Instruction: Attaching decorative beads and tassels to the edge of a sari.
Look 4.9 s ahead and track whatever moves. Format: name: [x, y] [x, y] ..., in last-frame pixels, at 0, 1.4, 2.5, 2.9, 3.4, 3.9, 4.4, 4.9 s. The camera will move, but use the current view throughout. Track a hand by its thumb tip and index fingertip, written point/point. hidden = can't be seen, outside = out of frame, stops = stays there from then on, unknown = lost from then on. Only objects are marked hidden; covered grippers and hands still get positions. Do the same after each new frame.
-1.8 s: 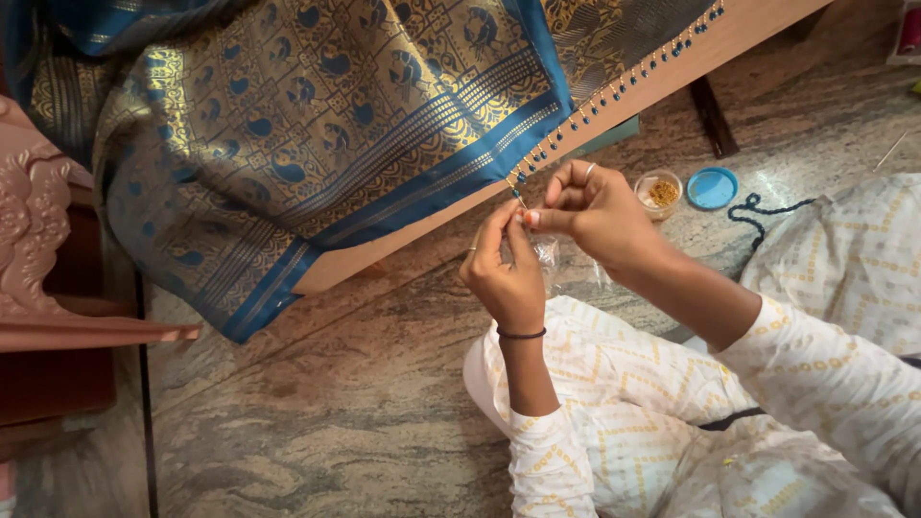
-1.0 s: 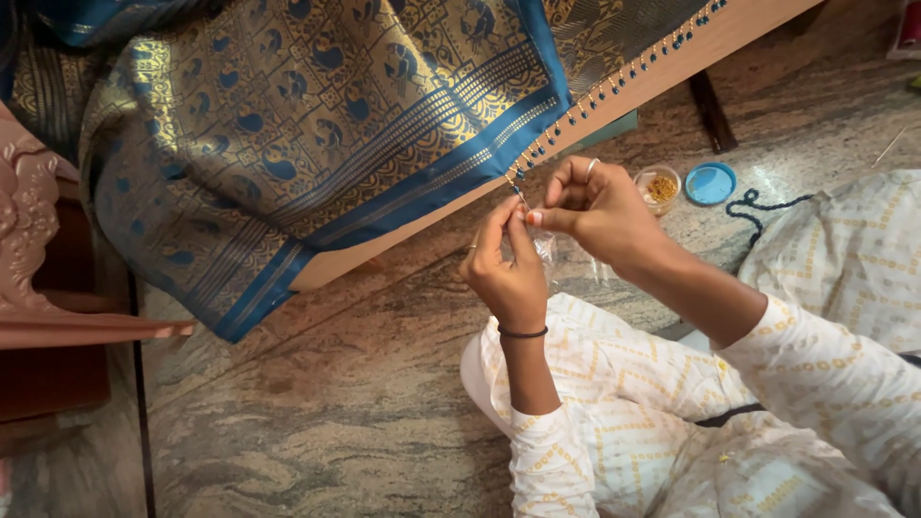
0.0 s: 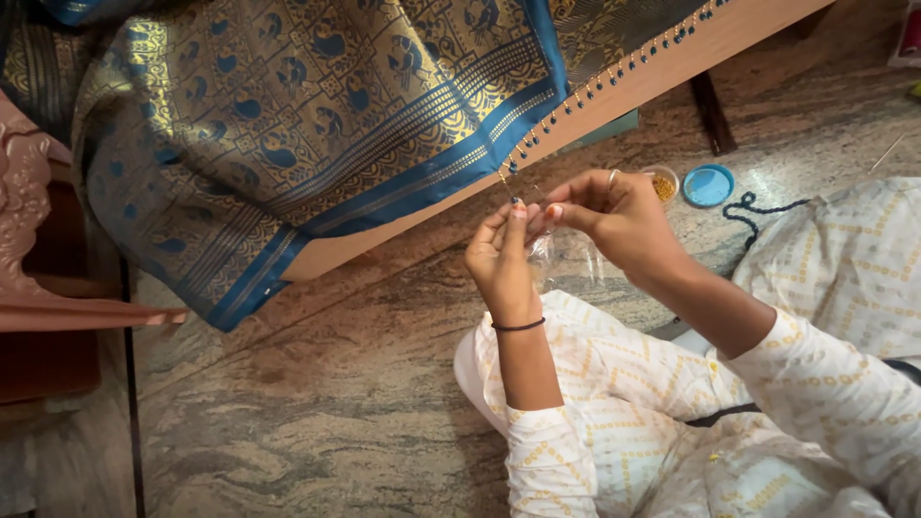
thin sewing needle: [544, 194] [528, 192] [521, 182] stops
blue and gold bead tassel: [514, 199] [518, 179] stops
left hand: [515, 212]/[519, 205] [527, 207]/[515, 184] [524, 206]/[515, 181] [523, 207]/[515, 183] [522, 207]/[516, 181] [523, 207]/[517, 181] [522, 207]/[516, 181] [496, 177]/[505, 171]
right hand: [556, 211]/[552, 203] [543, 210]/[543, 205] [541, 199]/[538, 193] [535, 197]/[533, 192] [533, 192]/[531, 187] [534, 194]/[533, 189] [533, 194]/[530, 188] [527, 190]/[526, 186]

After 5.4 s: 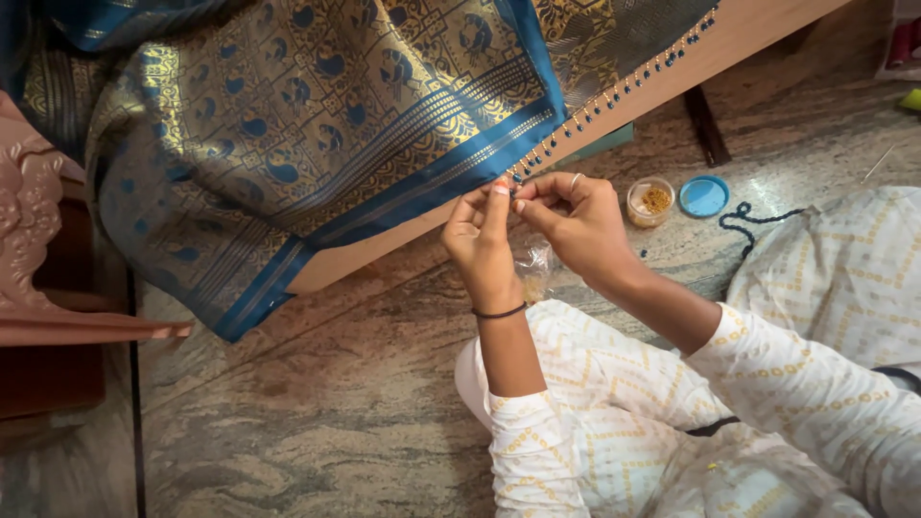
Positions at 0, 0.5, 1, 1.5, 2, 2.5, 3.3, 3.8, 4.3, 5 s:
blue and gold sari: [331, 132] [325, 136] [322, 137] [311, 130] [317, 136] [326, 121] [312, 125] [315, 128] [310, 130] [303, 120]
thin sewing needle: [512, 196] hidden hidden hidden hidden hidden [487, 202] [486, 185] [492, 95] outside
blue and gold bead tassel: [511, 187] [508, 179] [505, 187] [502, 193] [503, 186] [495, 190] [482, 197] [487, 195] hidden hidden
left hand: [497, 188]/[502, 186] [503, 186]/[502, 182] [498, 190]/[497, 188] [489, 195]/[485, 179] [494, 192]/[488, 184] [497, 192]/[486, 174] [481, 212]/[431, 195] [493, 211]/[436, 198] [474, 178]/[471, 167] [472, 167]/[483, 172]
right hand: [521, 203]/[521, 199] [523, 179]/[528, 169] outside [527, 195]/[519, 190] [524, 208]/[507, 196] [539, 212]/[538, 202] [499, 206]/[495, 202] [492, 181]/[494, 185] [498, 117]/[490, 110] [443, 5]/outside

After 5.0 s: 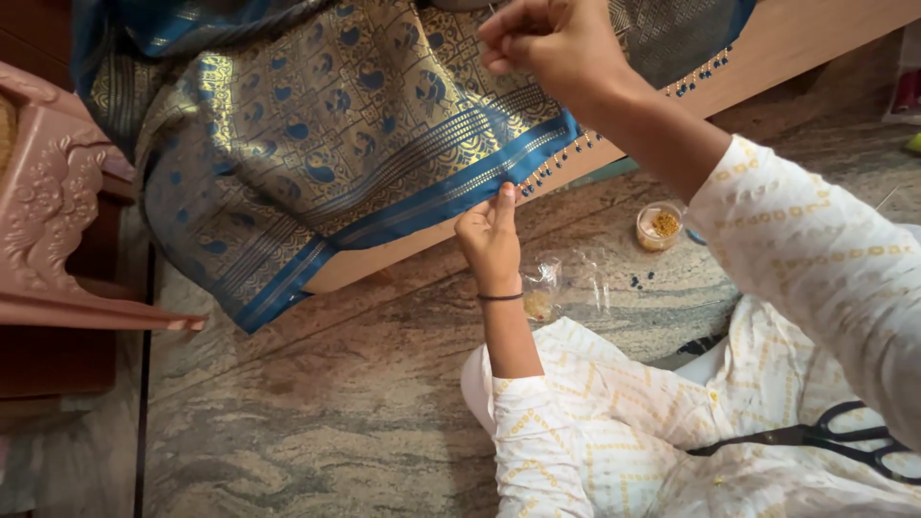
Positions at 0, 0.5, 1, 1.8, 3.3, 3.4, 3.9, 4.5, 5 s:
thin sewing needle: [492, 10] [490, 24] [489, 25] [477, 27] [461, 16] stops
left hand: [508, 187]/[517, 193] [521, 207]/[522, 203] [517, 214]/[520, 211] [509, 187]/[513, 184] [508, 204]/[501, 191] [515, 208]/[504, 194] [514, 205]/[511, 199] [513, 205]/[513, 203] [510, 214]/[502, 208]
right hand: [501, 41]/[489, 35] [504, 52]/[488, 45] [501, 52]/[486, 45] [491, 54]/[476, 46] [471, 43]/[458, 36] [471, 43]/[457, 35] [475, 46]/[460, 39] stops

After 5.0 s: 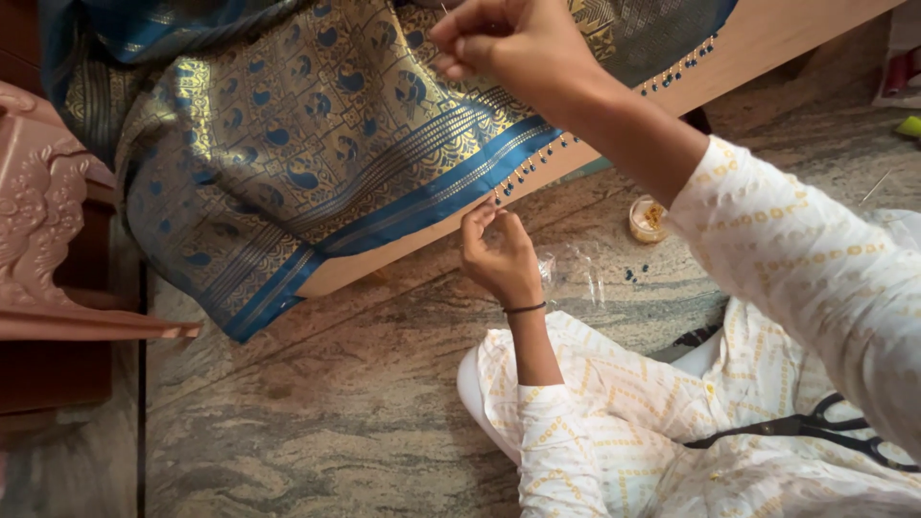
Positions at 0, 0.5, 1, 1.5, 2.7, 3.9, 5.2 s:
blue and gold sari: [337, 135] [335, 136] [355, 128] [360, 135] [346, 134] [330, 137] [330, 135]
thin sewing needle: [445, 10] [483, 104] [517, 187] [519, 190] [514, 197] [505, 196] [502, 193]
left hand: [502, 212]/[494, 206] [470, 206]/[487, 190] [475, 207]/[494, 187] [477, 207]/[499, 189] [473, 207]/[499, 187] [467, 208]/[496, 192] [462, 212]/[479, 197]
right hand: [462, 40]/[445, 32] [538, 172]/[521, 161] [532, 185]/[525, 179] [542, 187]/[526, 184] [528, 195]/[521, 190] [517, 197]/[510, 190] [512, 198]/[507, 189]

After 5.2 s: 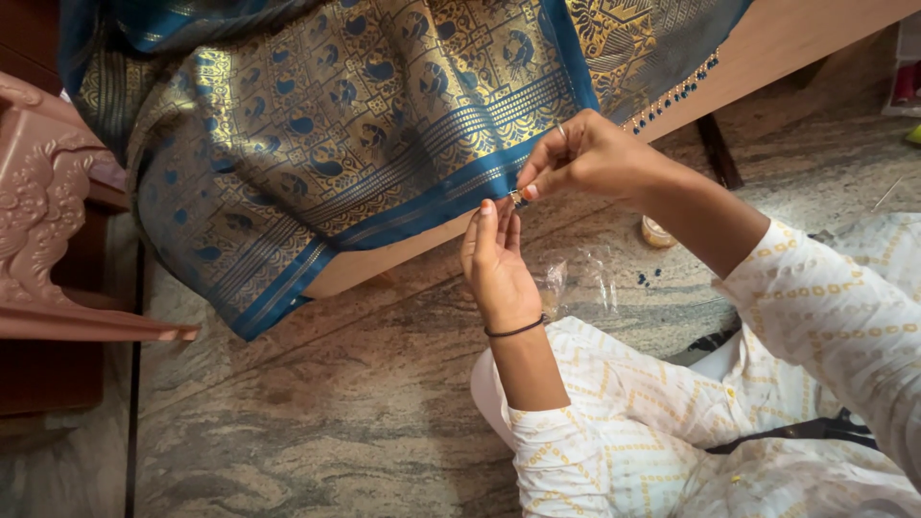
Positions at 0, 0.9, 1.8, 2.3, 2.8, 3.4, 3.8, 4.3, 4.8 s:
blue and gold sari: [353, 132] [354, 133] [355, 137] [354, 137] [354, 137] [358, 137] [372, 151] [398, 175] [406, 178]
thin sewing needle: [520, 191] [522, 191] [521, 193] [522, 192] [519, 192] [514, 196] [519, 201] [542, 197] [535, 197]
blue and gold bead tassel: [517, 200] [516, 201] [517, 204] [517, 202] [518, 202] [516, 203] [524, 211] [547, 216] [541, 215]
left hand: [480, 209]/[496, 196] [479, 214]/[488, 200] [480, 217]/[491, 201] [482, 216]/[492, 200] [481, 216]/[491, 201] [484, 215]/[494, 202] [490, 226]/[502, 216] [506, 227]/[521, 221] [507, 224]/[523, 216]
right hand: [529, 196]/[524, 188] [537, 195]/[530, 185] [535, 196]/[527, 189] [537, 195]/[530, 190] [528, 197]/[523, 191] [530, 199]/[523, 193] [540, 201]/[529, 192] [565, 187]/[555, 184] [561, 185]/[543, 186]

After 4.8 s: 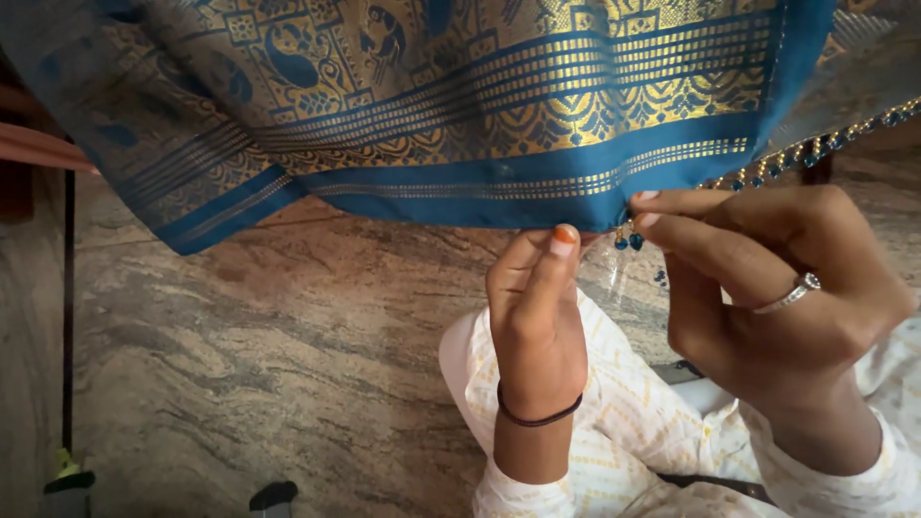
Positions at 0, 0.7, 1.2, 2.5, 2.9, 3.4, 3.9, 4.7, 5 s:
blue and gold sari: [410, 98] [397, 88] [391, 79] [354, 95] [289, 167] [288, 167] [293, 155] [295, 119] [298, 98]
thin sewing needle: [629, 220] [626, 221] [631, 224] [623, 266] [571, 271] [564, 258] [558, 255] [551, 256] [549, 270]
blue and gold bead tassel: [622, 239] [619, 234] [620, 242] [609, 278] [574, 273] [561, 268] [561, 259] [566, 254] [565, 250]
left hand: [559, 234]/[589, 226] [560, 234]/[590, 219] [574, 247]/[602, 247] [579, 290]/[595, 264] [520, 261]/[544, 257] [514, 259]/[542, 244] [511, 248]/[536, 244] [509, 247]/[532, 242] [513, 245]/[532, 238]
right hand: [683, 210]/[659, 215] [645, 219]/[655, 205] [653, 229]/[659, 212] [656, 252]/[660, 257] [598, 268]/[585, 256] [599, 254]/[587, 251] [582, 255]/[577, 244] [592, 262]/[586, 231] [585, 265]/[606, 242]

